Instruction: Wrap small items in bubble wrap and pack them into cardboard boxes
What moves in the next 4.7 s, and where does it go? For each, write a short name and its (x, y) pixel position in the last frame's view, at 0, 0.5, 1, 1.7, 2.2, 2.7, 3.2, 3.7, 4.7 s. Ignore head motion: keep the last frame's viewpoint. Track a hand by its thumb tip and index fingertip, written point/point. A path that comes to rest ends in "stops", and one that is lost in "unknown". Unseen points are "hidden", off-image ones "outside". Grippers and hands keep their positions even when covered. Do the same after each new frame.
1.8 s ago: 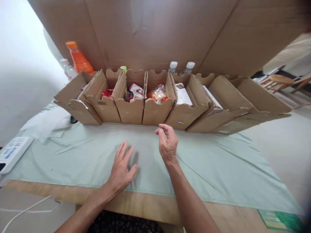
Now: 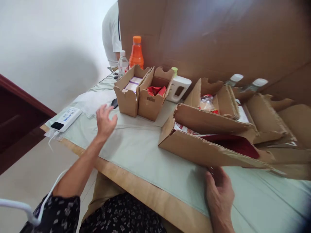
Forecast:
bubble wrap strip: hidden (103, 103) (106, 112) (106, 121) (102, 136) (92, 135) (138, 167) (166, 178) (165, 187)
left hand: (116, 116)/(115, 108) (100, 110)/(102, 109) (109, 96)/(105, 87) (110, 114)/(109, 110) (110, 100)/(109, 100) (107, 128)/(109, 122) (141, 164)/(145, 168) (140, 156)/(143, 156) (138, 153)/(135, 153)
right hand: (205, 170)/(212, 164) (204, 169)/(210, 166) (204, 169)/(209, 166) (205, 170)/(209, 168) (205, 170)/(209, 167) (205, 169)/(208, 166) (181, 194)/(188, 170) (213, 188)/(208, 182) (214, 196)/(213, 202)

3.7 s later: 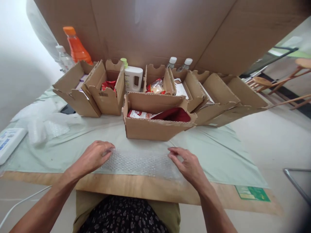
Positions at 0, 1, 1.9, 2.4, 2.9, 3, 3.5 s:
bubble wrap strip: (138, 162) (141, 168) (111, 152) (111, 152) (109, 155) (110, 154) (112, 155)
left hand: (110, 152)/(114, 151) (107, 150)/(106, 151) (113, 190)/(114, 168) (109, 174)/(105, 157) (106, 173)/(109, 167) (106, 171)/(108, 165) (103, 171)/(105, 166)
right hand: (172, 154)/(169, 151) (177, 159)/(178, 164) (133, 174)/(130, 166) (133, 172)/(124, 170) (124, 167)/(121, 163) (123, 171)/(120, 168) (120, 166)/(118, 160)

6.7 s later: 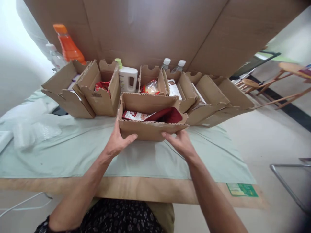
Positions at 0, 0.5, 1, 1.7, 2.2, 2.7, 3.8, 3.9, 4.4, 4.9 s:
cardboard box with maroon and white pouches: (151, 119) (118, 129) (118, 133) (109, 120) (105, 120) (122, 108) (124, 92) stops
cardboard box with red snack bags: (102, 89) (102, 89) (102, 89) (102, 89) (102, 89) (102, 89) (99, 93) (95, 102) (138, 151) (163, 119)
bubble wrap strip: (140, 102) (133, 87) stops
left hand: (136, 136)/(119, 111) (109, 157)/(94, 131) unknown
right hand: (165, 133)/(165, 126) (145, 155)/(149, 138) (140, 137)/(145, 119) (130, 111)/(142, 95) (130, 109)/(134, 97) (137, 123)/(134, 119) (100, 101)/(100, 101) (99, 116)/(100, 117) (173, 174)/(179, 145) (171, 144)/(182, 132)

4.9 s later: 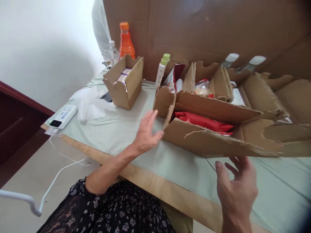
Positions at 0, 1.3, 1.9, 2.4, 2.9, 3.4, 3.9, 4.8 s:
bubble wrap strip: (85, 110) (163, 160) (169, 161) (168, 171) (143, 157) (142, 156) (142, 151) (305, 153)
left hand: (157, 130)/(156, 113) (145, 150)/(146, 139) (148, 156)/(153, 146) (144, 144)/(146, 142) (131, 179)/(135, 162) (134, 175)/(136, 164) (134, 160)/(135, 151) (179, 141)/(189, 124)
right hand: (217, 160)/(237, 151) (193, 170)/(199, 163) (196, 166)/(194, 161) (196, 192)/(199, 195) (141, 178)/(135, 169) (144, 175)/(139, 172) (146, 165)/(143, 160) (277, 160)/(278, 149)

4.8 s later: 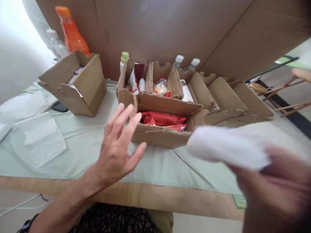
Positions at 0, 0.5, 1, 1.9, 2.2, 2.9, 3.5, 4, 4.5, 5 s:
cardboard box with red snack bags: (165, 124) (166, 131) (166, 129) (168, 124) (168, 156) (107, 136) (77, 121) (102, 96) (104, 91) (104, 91)
cardboard box with purple and white packs: (75, 84) (75, 84) (75, 84) (75, 84) (75, 84) (75, 84) (75, 84) (75, 84) (75, 84) (64, 101)
bubble wrap strip: (226, 148) (158, 121) (149, 130) (143, 122) (143, 122) (143, 122) (143, 122) (143, 122) hidden hidden
left hand: (142, 146)/(146, 128) (139, 142)/(149, 141) (139, 143)/(149, 141) (146, 137)/(138, 116) (139, 180)/(133, 153) (92, 169)/(86, 161) (92, 164)/(67, 148) (113, 131)/(93, 112) (54, 97)/(29, 76) (50, 119)/(49, 118)
right hand: (212, 149)/(211, 140) (158, 115)/(161, 120) (141, 120)/(140, 119) (187, 147)/(192, 134) (181, 172)/(184, 168) (125, 143)/(133, 124) (99, 120)/(106, 102) (116, 127)/(118, 119) (112, 128)/(115, 120) (113, 130)/(111, 123)

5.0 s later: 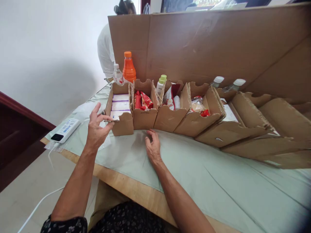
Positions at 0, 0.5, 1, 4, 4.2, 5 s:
cardboard box with purple and white packs: (120, 110) (131, 142) (204, 144) stops
bubble wrap sheet: (98, 135) (98, 135) (98, 135) outside (142, 222) (181, 181)
left hand: (111, 121)/(111, 120) (133, 179)/(135, 184) (93, 100)/(94, 95) outside (132, 171)/(137, 176) (162, 182)/(166, 168)
right hand: (146, 138)/(145, 132) (154, 140)/(152, 137) (159, 148)/(155, 147) unknown

